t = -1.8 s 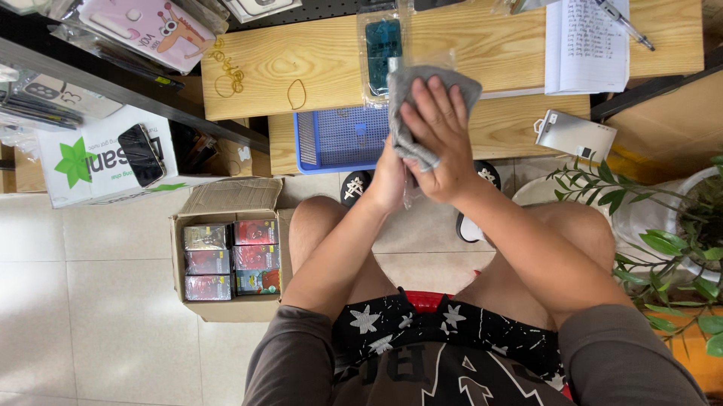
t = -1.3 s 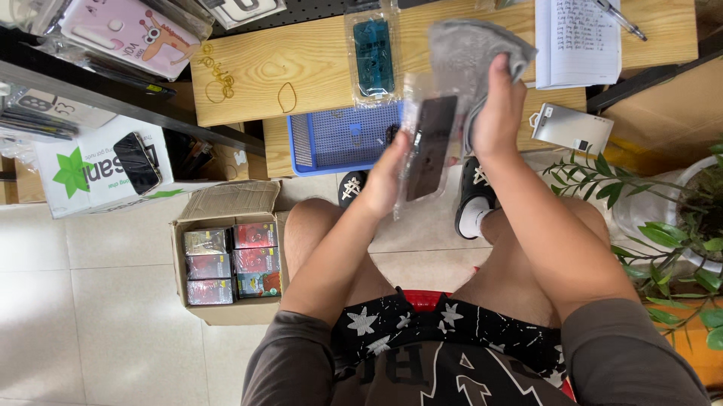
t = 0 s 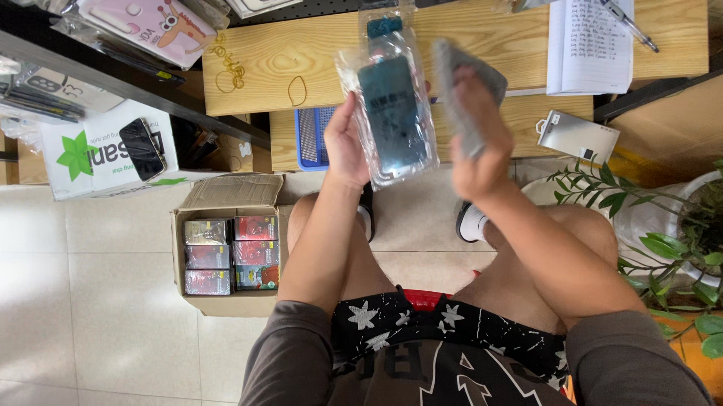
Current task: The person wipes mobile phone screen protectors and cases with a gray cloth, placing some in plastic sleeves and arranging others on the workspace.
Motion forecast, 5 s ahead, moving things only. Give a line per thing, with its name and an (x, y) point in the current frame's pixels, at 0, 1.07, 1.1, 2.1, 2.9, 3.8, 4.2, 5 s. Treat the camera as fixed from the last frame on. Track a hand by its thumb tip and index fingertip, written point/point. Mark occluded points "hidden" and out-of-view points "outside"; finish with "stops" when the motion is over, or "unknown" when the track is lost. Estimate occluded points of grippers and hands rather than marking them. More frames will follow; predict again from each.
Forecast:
gray cloth: (465, 90) (474, 75) (479, 73) (491, 74) (436, 100) (397, 133) (452, 85) (391, 160)
screen protector in clear tray: (392, 113) (435, 147) (434, 144) (415, 130) (419, 178) (361, 92) (429, 147) (383, 97)
clear plastic sleeve: (390, 111) (433, 145) (433, 141) (414, 127) (417, 183) (359, 88) (429, 145) (380, 92)
left hand: (352, 96)/(384, 89) (423, 131)/(432, 98) (420, 127)/(433, 88) (378, 104)/(399, 59) (410, 122)/(430, 94) (326, 88)/(343, 45) (416, 121)/(429, 93) (338, 95)/(407, 74)
right hand: (466, 117)/(459, 91) (503, 65)/(485, 81) (516, 58)/(501, 92) (517, 75)/(509, 76) (413, 134)/(408, 87) (384, 170)/(377, 131) (456, 91)/(449, 48) (375, 198)/(358, 162)

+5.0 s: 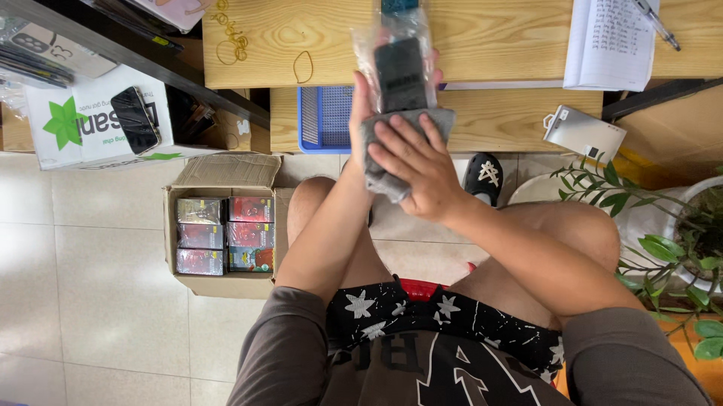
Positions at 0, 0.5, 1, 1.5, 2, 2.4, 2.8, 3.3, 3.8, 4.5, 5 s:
gray cloth: (404, 147) (473, 71) (464, 97) (487, 76) (404, 106) (482, 90) (488, 69) (397, 121) (449, 70) (445, 109) (426, 107)
screen protector in clear tray: (400, 79) (452, 151) (383, 81) (404, 67) (353, 51) (356, 49) (426, 61) (384, 77) (416, 146) (380, 93) (405, 149)
clear plastic sleeve: (398, 73) (451, 154) (379, 78) (400, 65) (353, 51) (354, 49) (424, 57) (382, 72) (414, 150) (378, 90) (405, 155)
left hand: (353, 74)/(427, 55) (453, 127)/(469, 94) (337, 62)/(384, 33) (406, 84)/(405, 85) (354, 66)/(354, 67) (365, 69)/(360, 62) (399, 80)/(386, 67) (345, 68)/(367, 30) (395, 91)/(437, 71) (339, 56)/(356, 16) (394, 76)/(429, 82)
right hand: (384, 185)/(370, 147) (478, 65)/(467, 31) (497, 75)/(483, 82) (499, 64)/(498, 90) (395, 155)/(388, 125) (515, 64)/(497, 68) (467, 92)/(473, 105) (379, 187)/(368, 151) (417, 125)/(417, 76) (428, 170)/(423, 117) (404, 155)/(395, 100)

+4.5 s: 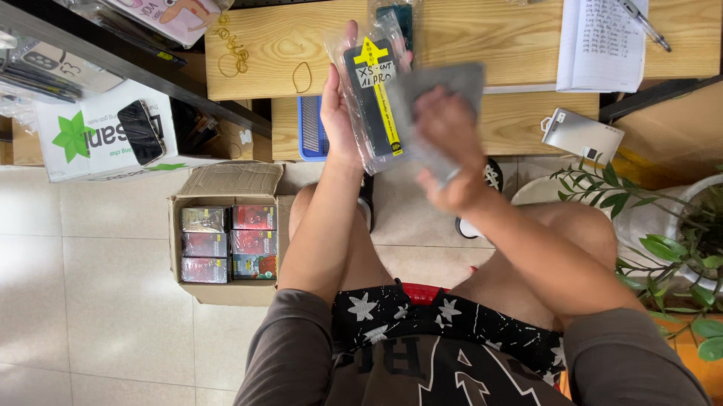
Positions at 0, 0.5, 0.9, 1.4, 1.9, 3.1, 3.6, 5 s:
gray cloth: (438, 113) (421, 111) (480, 66) (400, 141) (366, 306) (397, 381) outside (463, 402)
screen protector in clear tray: (376, 99) (402, 153) (451, 148) (388, 89) (346, 268) (383, 345) (415, 402) outside
clear plastic sleeve: (374, 96) (402, 159) (450, 144) (387, 84) (349, 263) (383, 339) (415, 402) outside
left hand: (335, 65)/(351, 26) (389, 82)/(423, 88) (443, 116)/(468, 87) (355, 81)/(399, 65) (365, 285)/(390, 251) (323, 347)/(367, 293) (399, 386)/(425, 328) outside/(450, 369)
right hand: (423, 172)/(417, 121) (400, 158)/(390, 106) (499, 69)/(488, 32) (372, 196)/(359, 153) (342, 355)/(318, 324) outside/(353, 390) outside/(395, 397) outside/(468, 382)

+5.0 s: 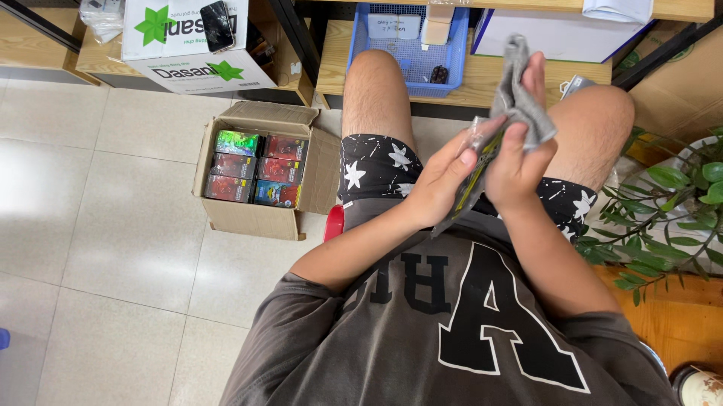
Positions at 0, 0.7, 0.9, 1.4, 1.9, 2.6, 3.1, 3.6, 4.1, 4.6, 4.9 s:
gray cloth: (520, 96) (447, 155) (466, 132) (504, 89) (501, 135) (529, 81) (522, 102) (429, 149) (481, 127) (501, 135) (539, 145)
screen protector in clear tray: (474, 175) (453, 102) (443, 137) (466, 166) (438, 112) (476, 145) (432, 132) (422, 103) (429, 120) (476, 97) (524, 110)
clear plastic sleeve: (474, 175) (454, 94) (443, 137) (464, 162) (436, 109) (474, 143) (432, 130) (423, 98) (429, 115) (477, 94) (526, 104)
left hand: (472, 155)/(499, 123) (408, 83)/(469, 82) (420, 106)/(472, 94) (465, 151)/(485, 109) (414, 89)/(426, 47) (463, 129)/(477, 92) (421, 103)/(436, 59) (400, 93)/(422, 65) (424, 101)/(417, 62) (303, 53)/(293, 26) (221, 19)/(179, 0)
right hand: (518, 121)/(527, 74) (423, 197)/(413, 157) (438, 176)/(432, 121) (527, 78)/(502, 52) (533, 116)/(521, 118) (530, 110)/(545, 57) (532, 126)/(522, 100) (422, 178)/(424, 145) (509, 98)/(509, 129) (495, 108)/(496, 101) (539, 118)/(552, 128)

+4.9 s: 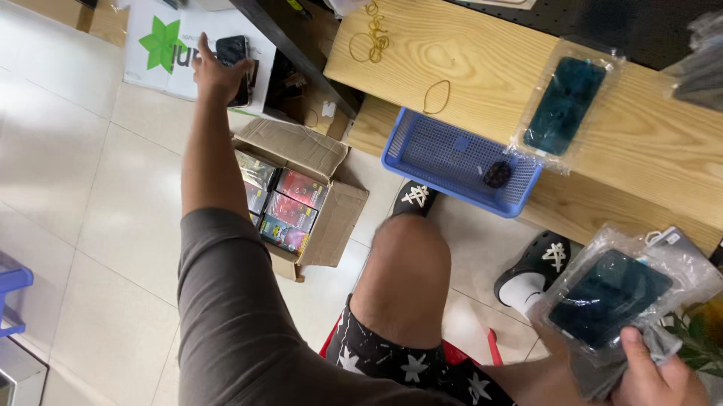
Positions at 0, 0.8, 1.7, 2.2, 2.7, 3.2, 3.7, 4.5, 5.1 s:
gray cloth: (616, 363) (623, 316) (624, 321) (651, 289) (675, 252) (722, 220) outside outside outside
screen protector in clear tray: (610, 299) (606, 268) (606, 271) (616, 231) (641, 127) (618, 123) (607, 229) (605, 169) (614, 214)
clear plastic sleeve: (616, 293) (609, 255) (607, 260) (628, 223) (660, 122) (628, 112) (617, 231) (611, 161) (632, 212)
black smartphone: (233, 65) (246, 74) (234, 77) (243, 76) stops
left hand: (251, 64)/(200, 35) (261, 68)/(230, 41) (239, 52)/(222, 39) (256, 79)/(254, 76) (605, 149)/(620, 132) (577, 127)/(650, 139) (627, 196)/(650, 185) (568, 139)/(644, 155) (617, 188)/(629, 220)
right hand: (628, 333)/(640, 340) (630, 294)/(638, 280) (626, 299)/(640, 293) (640, 257)/(644, 234) outside/(673, 184) (559, 251)/(579, 202) (697, 197)/outside outside outside

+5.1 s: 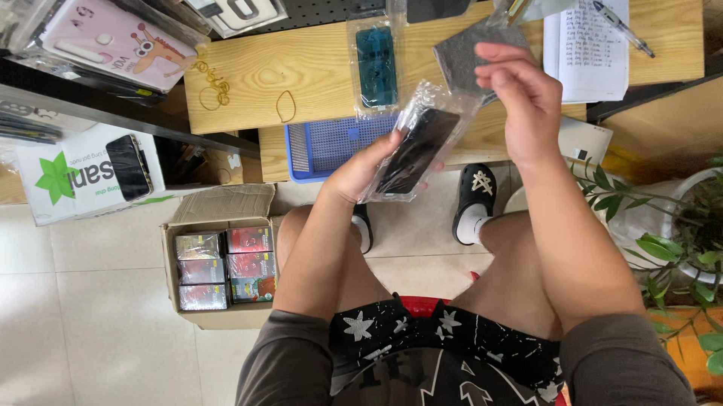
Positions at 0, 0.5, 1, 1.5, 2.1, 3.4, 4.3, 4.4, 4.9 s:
gray cloth: (474, 56) (474, 56) (474, 56) (474, 56) (474, 56) (441, 93) (476, 99) (446, 85) (401, 117)
screen protector in clear tray: (418, 150) (468, 128) (491, 78) (464, 123) (375, 103) (421, 171) (382, 104) (409, 120) (383, 86)
clear plastic sleeve: (420, 144) (436, 165) (394, 121) (361, 139) stops
left hand: (400, 132)/(438, 149) (418, 152)/(444, 139) (384, 132)/(394, 119) (416, 116)/(431, 123) (320, 83)/(398, 63) (406, 114)/(444, 97) (347, 91)/(369, 41) (373, 104)/(404, 54) (360, 96)/(412, 83)
right hand: (494, 73)/(478, 72) (514, 79)/(514, 82) (555, 46)/(558, 49) (509, 68)/(508, 76) (500, 78)/(500, 100) (426, 136)/(429, 85) (500, 110)/(493, 103) (461, 142)/(449, 85) (389, 177)/(369, 133)

